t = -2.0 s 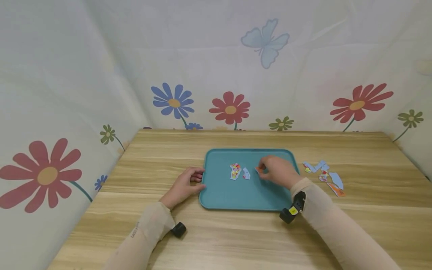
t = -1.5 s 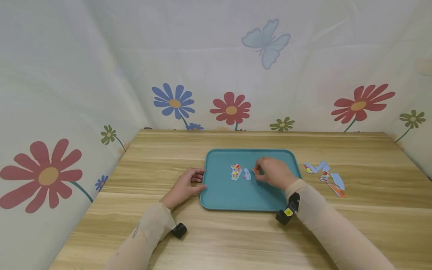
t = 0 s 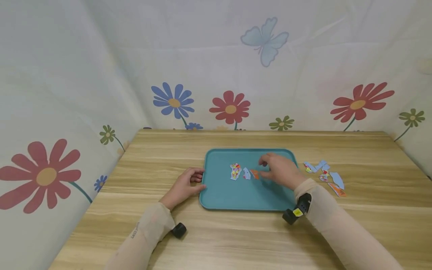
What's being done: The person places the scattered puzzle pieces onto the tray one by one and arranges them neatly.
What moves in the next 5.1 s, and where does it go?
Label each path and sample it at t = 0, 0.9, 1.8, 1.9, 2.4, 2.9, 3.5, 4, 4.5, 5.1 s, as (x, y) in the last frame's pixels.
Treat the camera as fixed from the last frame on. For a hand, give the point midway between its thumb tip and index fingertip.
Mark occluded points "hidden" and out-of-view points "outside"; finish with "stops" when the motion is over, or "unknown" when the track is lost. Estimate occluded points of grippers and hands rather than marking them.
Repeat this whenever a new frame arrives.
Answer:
right hand: (254, 169) (273, 163) (296, 166) (298, 168) (311, 174) (319, 180) (324, 186) (327, 189) stops

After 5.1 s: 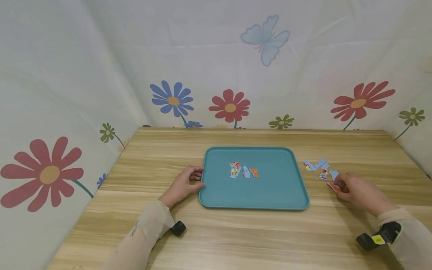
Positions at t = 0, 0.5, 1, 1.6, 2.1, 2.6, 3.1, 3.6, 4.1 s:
long orange puzzle piece: (334, 187) (336, 187) (336, 183) (328, 176) (317, 171) (303, 169) (289, 168) (278, 169) (269, 170)
right hand: (327, 189) (329, 189) (329, 186) (318, 178) (305, 172) (294, 170) (282, 169) (272, 169) (265, 170)

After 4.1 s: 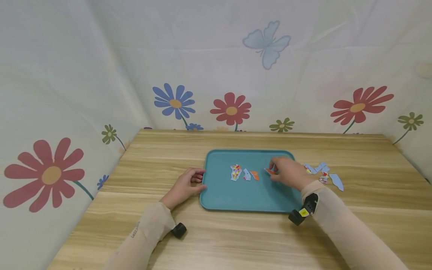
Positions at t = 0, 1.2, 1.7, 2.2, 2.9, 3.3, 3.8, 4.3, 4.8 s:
long orange puzzle piece: (270, 173) (261, 173) stops
right hand: (265, 172) (256, 173) (257, 171) (262, 168) (277, 163) (289, 162) (302, 166) (314, 172) (321, 176)

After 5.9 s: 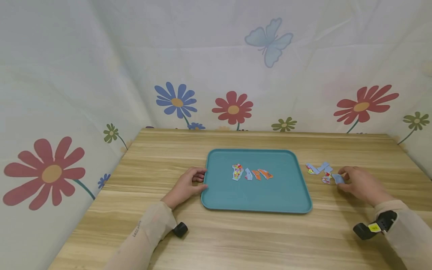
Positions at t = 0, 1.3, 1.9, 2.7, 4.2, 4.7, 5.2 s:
long plain light blue puzzle piece: (339, 179) (339, 179) (342, 178) (336, 176) (293, 166) (284, 169) (280, 172)
right hand: (332, 180) (333, 180) (334, 179) (327, 176) (287, 166) (278, 169) (274, 170)

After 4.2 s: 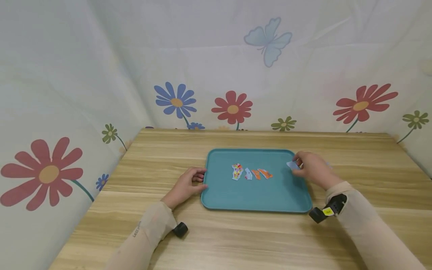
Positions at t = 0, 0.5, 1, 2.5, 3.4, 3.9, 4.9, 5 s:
long plain light blue puzzle piece: (293, 166) (283, 169) (279, 171) stops
right hand: (287, 165) (278, 168) (273, 170) (288, 157) (305, 156) (304, 163) (303, 168) (303, 168)

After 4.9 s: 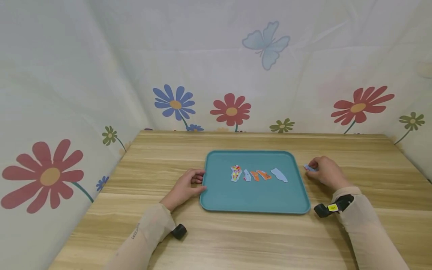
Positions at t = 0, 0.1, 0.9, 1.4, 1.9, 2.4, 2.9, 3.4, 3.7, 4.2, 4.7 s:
blue puzzle piece with yellow patch: (310, 168) (310, 168) (310, 168) (307, 165) (296, 164) (278, 170) (264, 178) (253, 186) (248, 189) (245, 191) (246, 192)
right hand: (301, 170) (301, 170) (302, 169) (297, 166) (287, 166) (271, 171) (258, 178) (248, 187) (244, 190) (241, 192) (241, 188)

